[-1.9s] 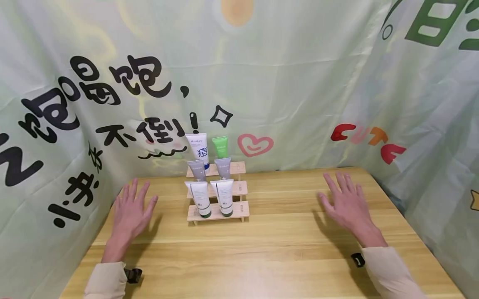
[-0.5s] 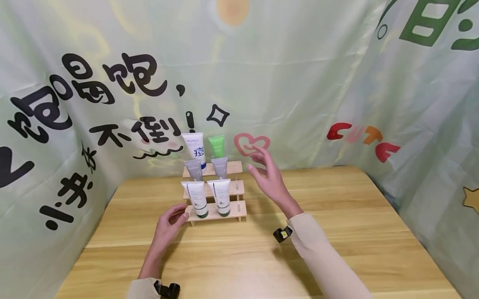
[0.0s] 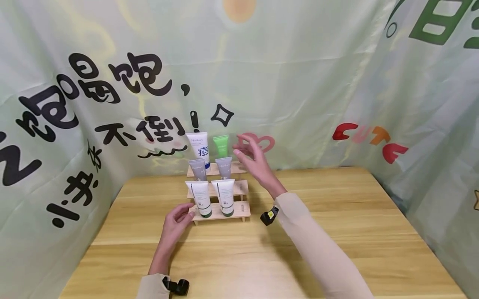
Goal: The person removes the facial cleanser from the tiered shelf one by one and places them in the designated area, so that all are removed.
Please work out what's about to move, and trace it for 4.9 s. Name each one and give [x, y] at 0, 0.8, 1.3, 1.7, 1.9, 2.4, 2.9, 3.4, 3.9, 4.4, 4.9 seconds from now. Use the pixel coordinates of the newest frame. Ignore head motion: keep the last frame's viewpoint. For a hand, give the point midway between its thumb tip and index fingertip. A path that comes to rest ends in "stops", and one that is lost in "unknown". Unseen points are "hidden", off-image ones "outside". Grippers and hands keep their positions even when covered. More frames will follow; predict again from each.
green cleanser tube: [222, 149] [222, 149] [229, 148] [240, 153] [248, 157] [261, 168] [266, 174] [268, 177] [264, 180] [262, 182] [262, 184]
right hand: [241, 143] [229, 147] [236, 145] [247, 146] [255, 149] [268, 160] [275, 168] [277, 173] [270, 178] [268, 182] [267, 184]

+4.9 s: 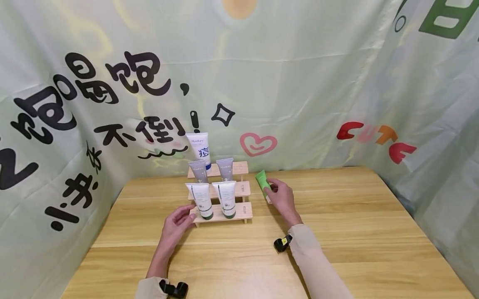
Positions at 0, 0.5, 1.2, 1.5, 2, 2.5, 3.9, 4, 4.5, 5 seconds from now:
white and blue cleanser tube: [201, 150] [201, 150] [201, 150] [201, 150] [201, 150] [201, 150] [201, 152] [200, 151] [207, 140] [225, 127]
right hand: [270, 184] [269, 186] [273, 180] [269, 172] [251, 155] [227, 140] [207, 146] [207, 146] [214, 134] [232, 117]

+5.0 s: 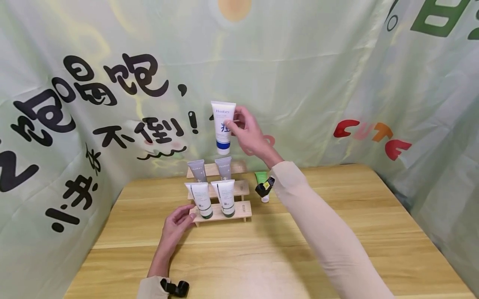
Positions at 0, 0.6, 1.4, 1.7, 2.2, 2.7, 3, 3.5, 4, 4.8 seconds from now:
white and blue cleanser tube: [223, 127] [251, 141] [274, 162] [282, 168] [286, 172] [286, 180] [286, 186] [286, 187] [284, 189] [281, 189]
right hand: [230, 117] [256, 126] [281, 149] [291, 156] [295, 164] [293, 172] [292, 176] [291, 179] [290, 181] [289, 183]

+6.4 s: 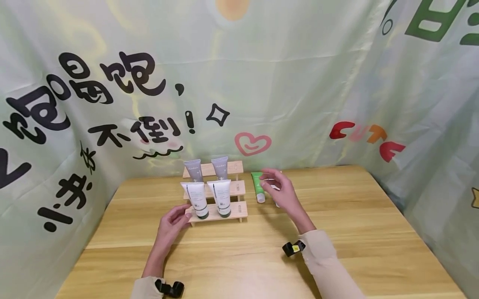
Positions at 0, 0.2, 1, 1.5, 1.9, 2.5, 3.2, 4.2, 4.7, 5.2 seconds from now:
gray cleanser tube: [221, 169] [221, 169] [221, 170] [222, 171] [228, 171] [240, 170] [262, 176] [280, 174] [292, 173] [298, 183]
right hand: [264, 178] [254, 177] [230, 173] [229, 174] [234, 170] [245, 168] [271, 170] [290, 172] [301, 172] [307, 180]

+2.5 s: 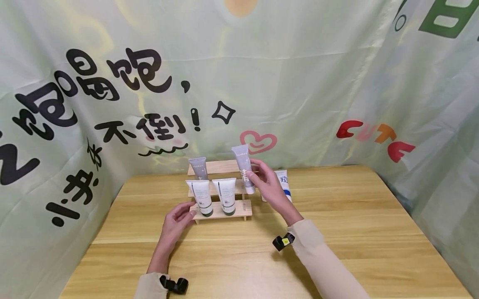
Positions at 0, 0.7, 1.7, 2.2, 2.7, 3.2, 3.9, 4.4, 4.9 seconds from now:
gray cleanser tube: [245, 169] [267, 175] [286, 174] [297, 172] [304, 182] stops
right hand: [250, 166] [276, 170] [296, 171] [307, 171] [313, 179] [314, 182] [314, 185] [318, 184] [312, 175]

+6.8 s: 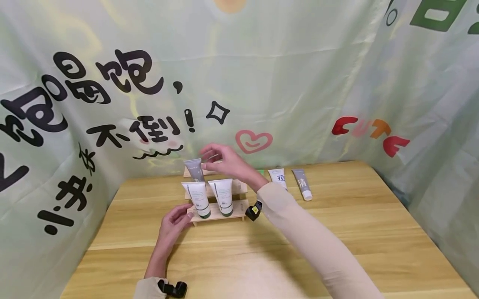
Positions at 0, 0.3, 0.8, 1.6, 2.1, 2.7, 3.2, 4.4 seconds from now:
gray cleanser tube: [195, 172] [195, 172] [197, 172] [227, 155] [252, 166] [267, 183] [279, 193] [273, 214]
right hand: [204, 160] [201, 164] [203, 168] [234, 144] [249, 151] [267, 171] [280, 183] [276, 204]

